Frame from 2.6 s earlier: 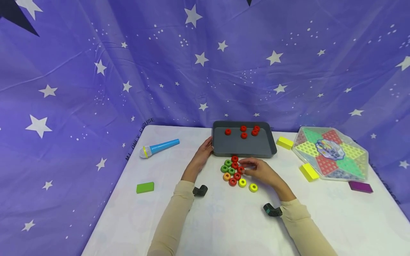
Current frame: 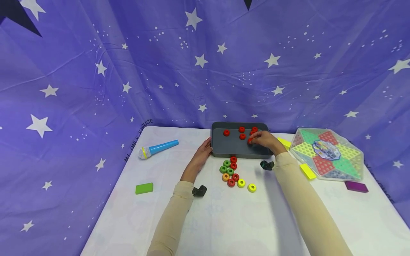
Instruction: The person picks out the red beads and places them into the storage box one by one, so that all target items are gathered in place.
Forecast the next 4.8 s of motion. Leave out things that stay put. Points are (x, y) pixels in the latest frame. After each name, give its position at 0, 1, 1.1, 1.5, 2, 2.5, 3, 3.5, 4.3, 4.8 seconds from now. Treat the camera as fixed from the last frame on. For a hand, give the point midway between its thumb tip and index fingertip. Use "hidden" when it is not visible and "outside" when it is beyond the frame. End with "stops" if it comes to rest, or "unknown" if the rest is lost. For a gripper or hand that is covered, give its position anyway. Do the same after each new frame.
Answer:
red ring bead: (233, 166) (233, 166) (233, 166) (233, 166) (233, 166) (233, 166) (233, 166) (233, 166) (233, 164) (235, 152)
right hand: (253, 141) (255, 139) (255, 139) (255, 133) (254, 136) (246, 156) (238, 167) (234, 169) (235, 166) (236, 154)

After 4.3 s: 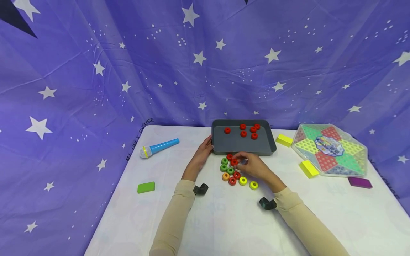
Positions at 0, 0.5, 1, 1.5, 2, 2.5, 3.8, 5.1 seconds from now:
red ring bead: (234, 162) (236, 150) (236, 137) stops
right hand: (236, 165) (237, 151) (239, 137) (239, 137) (240, 135) (241, 134) (237, 154) (228, 163)

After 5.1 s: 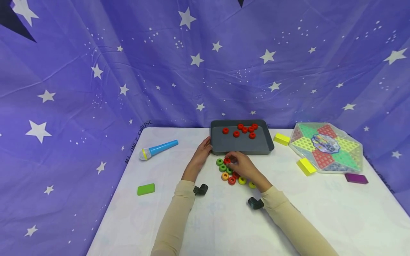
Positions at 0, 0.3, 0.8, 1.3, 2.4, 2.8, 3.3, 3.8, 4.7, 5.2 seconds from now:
red ring bead: (227, 161) (226, 161) (227, 160) (233, 147) (241, 136) stops
right hand: (227, 163) (226, 164) (227, 162) (234, 150) (244, 137) (245, 136) (244, 129) (240, 140) (238, 174) (237, 176)

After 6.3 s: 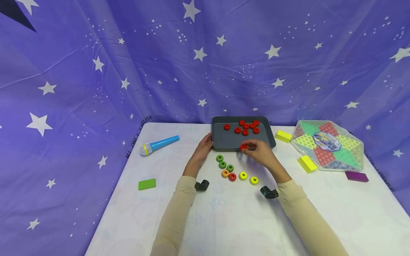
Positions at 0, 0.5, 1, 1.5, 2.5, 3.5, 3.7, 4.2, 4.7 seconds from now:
red ring bead: (243, 148) (253, 140) (253, 139) (255, 138) stops
right hand: (245, 149) (254, 140) (254, 139) (257, 137) (259, 137) (247, 150) (241, 164) (237, 180) (234, 179)

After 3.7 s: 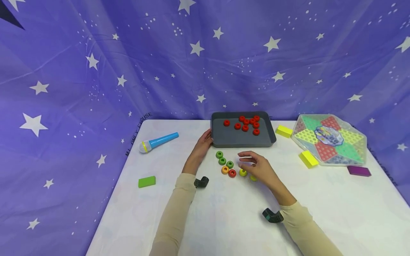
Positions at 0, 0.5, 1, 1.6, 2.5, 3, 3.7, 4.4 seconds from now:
red ring bead: (232, 173) (232, 173) (232, 173) (230, 175) (239, 140) (236, 132) (234, 129) hidden
right hand: (241, 161) (236, 177) (233, 176) (231, 178) (240, 141) (237, 133) (236, 129) unknown

